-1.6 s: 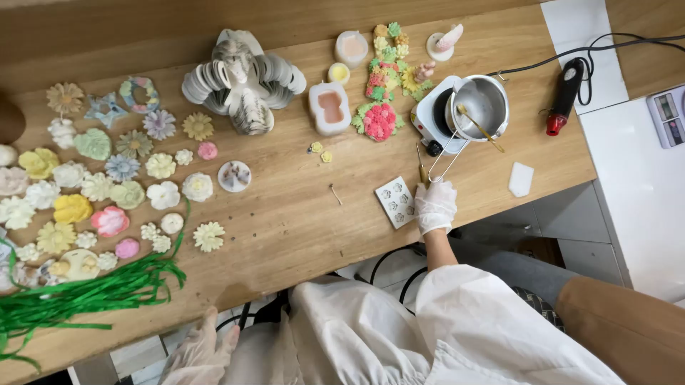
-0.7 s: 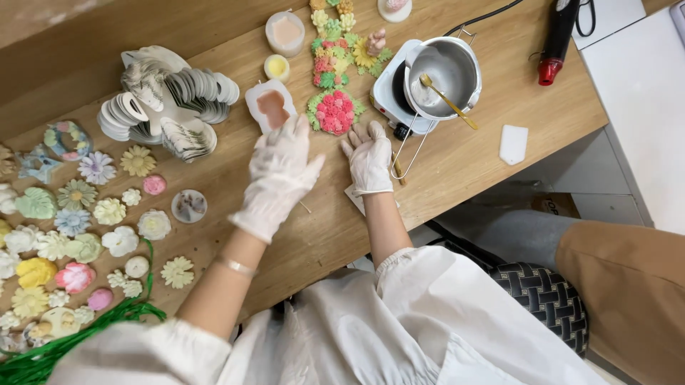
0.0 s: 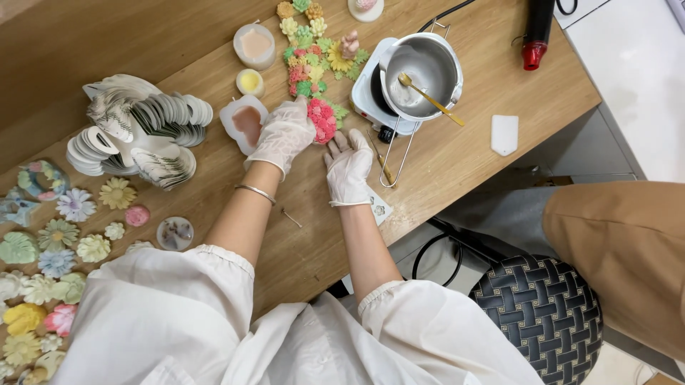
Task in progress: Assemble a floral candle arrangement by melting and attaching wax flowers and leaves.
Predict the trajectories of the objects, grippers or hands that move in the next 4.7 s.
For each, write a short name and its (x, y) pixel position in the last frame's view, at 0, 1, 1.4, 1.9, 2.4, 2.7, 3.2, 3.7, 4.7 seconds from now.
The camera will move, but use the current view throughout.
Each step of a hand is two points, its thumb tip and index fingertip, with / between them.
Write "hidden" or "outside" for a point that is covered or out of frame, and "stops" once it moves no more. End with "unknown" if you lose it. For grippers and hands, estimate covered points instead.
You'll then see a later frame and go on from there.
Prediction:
pink wax rose bouquet with green leaves: (320, 120) (312, 173) outside outside outside outside outside outside outside
wooden-handled awl: (383, 166) (383, 166) (383, 166) (383, 166) (383, 166) (383, 166) (412, 211) (536, 356) outside
left hand: (310, 116)/(301, 103) (277, 178)/(253, 120) (134, 323)/(218, 288) (231, 374)/(253, 350) outside/(293, 352) outside/(263, 349) outside outside outside
right hand: (355, 132)/(344, 127) (373, 166)/(337, 130) outside/(271, 299) outside outside (387, 319)/(375, 317) (406, 224)/(423, 215) (570, 358)/(552, 337) outside

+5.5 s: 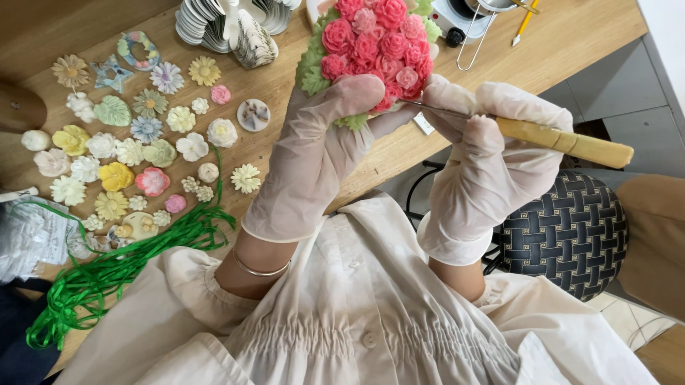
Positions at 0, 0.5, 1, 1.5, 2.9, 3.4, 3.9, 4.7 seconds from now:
pink wax rose bouquet with green leaves: (371, 51) (388, 57) (384, 56) (386, 51) (386, 56) (384, 56) (396, 58) (374, 54)
wooden-handled awl: (538, 135) (548, 117) (553, 114) (554, 118) (469, 209) (456, 210) (445, 220) (532, 129)
left hand: (365, 90)/(367, 34) (379, 96)/(390, 48) (377, 89)/(392, 45) (374, 90)/(387, 52) (362, 77)/(387, 56) (361, 75)/(378, 53) (369, 76)/(390, 67) (369, 86)/(361, 32)
right hand: (488, 119)/(506, 113) (500, 105)/(501, 100) (520, 111)/(509, 97) (507, 103)/(512, 99) (430, 183)/(451, 140) (408, 170)/(426, 120) (404, 176)/(445, 150) (511, 123)/(500, 105)

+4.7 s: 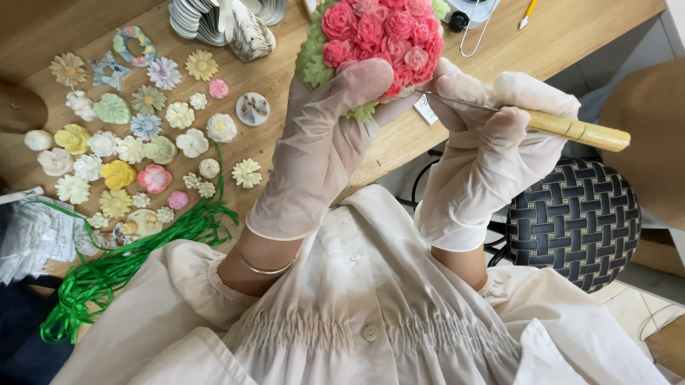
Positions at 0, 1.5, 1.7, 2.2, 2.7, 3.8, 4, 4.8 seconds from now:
pink wax rose bouquet with green leaves: (375, 43) (392, 46) (399, 46) (385, 37) (367, 24) outside outside outside
wooden-handled awl: (546, 123) (538, 164) (529, 182) (510, 199) (544, 164) outside outside outside
left hand: (370, 78)/(361, 19) (373, 72)/(381, 39) (377, 76)/(384, 49) (378, 74)/(372, 34) (364, 56)/(361, 3) outside outside outside
right hand: (523, 118)/(510, 97) (511, 145)/(514, 118) (497, 164)/(510, 134) (469, 159)/(479, 121) (516, 153)/(536, 126) outside outside outside

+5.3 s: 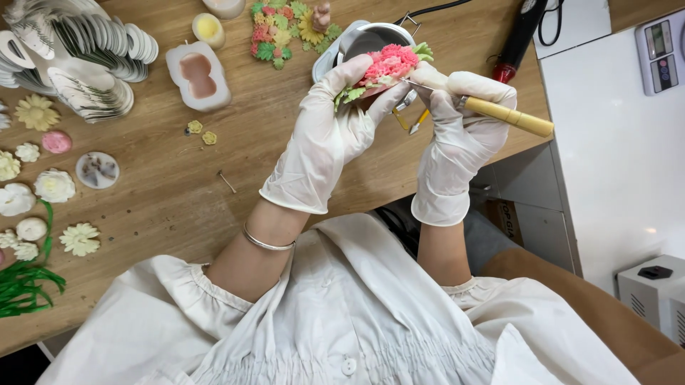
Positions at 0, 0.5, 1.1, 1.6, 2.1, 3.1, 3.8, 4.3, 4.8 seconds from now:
pink wax rose bouquet with green leaves: (386, 67) (405, 63) (394, 56) (408, 62) (412, 70) (276, 106) (210, 176) (191, 223) (185, 218)
wooden-handled awl: hidden (605, 115) (560, 129) (521, 142) (489, 113) (180, 183) (90, 260) (62, 279) (176, 224)
small green wax leaf: hidden hidden hidden hidden hidden (206, 205) (140, 244) (162, 224) hidden
left hand: (355, 58)/(379, 52) (379, 53)/(387, 35) (327, 17)/(390, 12) (380, 86)/(406, 50) (386, 107)/(405, 54) (213, 220)/(226, 152) (143, 253)/(151, 237) (168, 228)/(177, 214) (167, 216)/(175, 204)
right hand: (436, 90)/(462, 85) (466, 87)/(487, 84) (511, 93)/(520, 84) (508, 85)/(509, 65) (477, 59)/(462, 51) (290, 79)/(273, 81) (220, 150)/(213, 148) (197, 191)/(204, 185) (268, 183)/(273, 181)

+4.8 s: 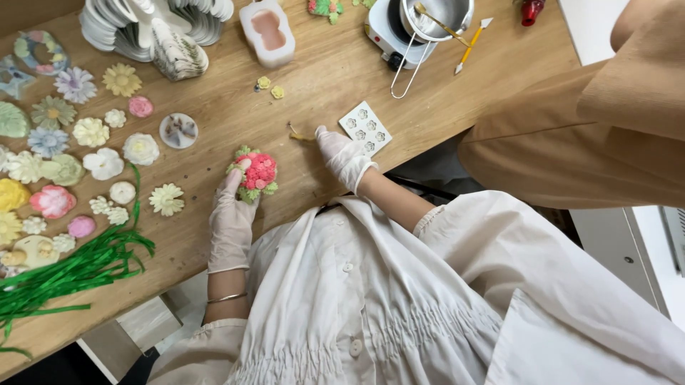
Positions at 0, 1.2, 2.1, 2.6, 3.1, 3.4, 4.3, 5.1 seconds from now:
pink wax rose bouquet with green leaves: (255, 172) (293, 128) (313, 104) stops
wooden-handled awl: (302, 136) (308, 120) stops
small green wax leaf: hidden hidden (357, 79) (337, 88) (358, 59) stops
left hand: (236, 172)/(240, 161) (253, 163)/(251, 159) (336, 116)/(327, 112) (325, 122)/(308, 115) (328, 129)/(308, 111) (329, 138)/(316, 125) (323, 135)/(312, 127) (308, 150)/(297, 141)
right hand: (324, 137)/(325, 137) (479, 58)/(442, 64) (516, 42)/(502, 46) (408, 115)/(411, 122) (395, 76)/(379, 72) (399, 71)/(383, 70) (390, 74)/(384, 73) (406, 59)/(386, 51)

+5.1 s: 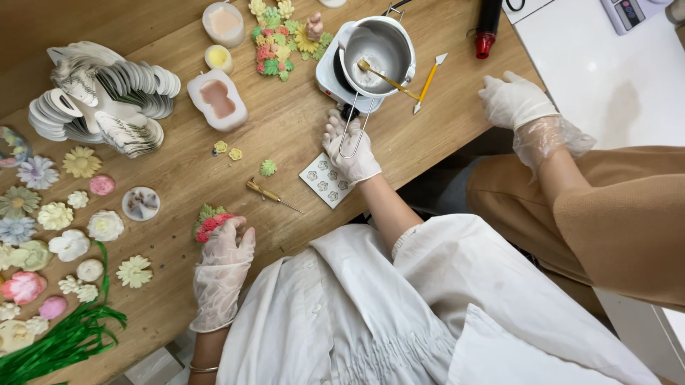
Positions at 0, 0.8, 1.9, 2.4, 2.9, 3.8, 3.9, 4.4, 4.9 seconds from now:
black heat gun with red nozzle: (488, 24) (488, 24) (488, 24) (488, 24) (488, 24) outside outside outside outside
steel melting pot with wire handle: (377, 57) (377, 57) (377, 57) (377, 57) (377, 57) outside outside (404, 1) (397, 2)
left hand: (251, 231)/(241, 221) (242, 234)/(234, 223) (260, 227)/(249, 215) (289, 214)/(254, 175) (366, 120)/(324, 85) (365, 108)/(354, 121) (366, 110)/(356, 123) (377, 106)/(364, 119) (374, 100)/(364, 118)
right hand: (356, 116)/(335, 111) (352, 115)/(342, 116) (362, 147)/(353, 146) (391, 145)/(389, 142) outside/(519, 3) outside outside outside outside

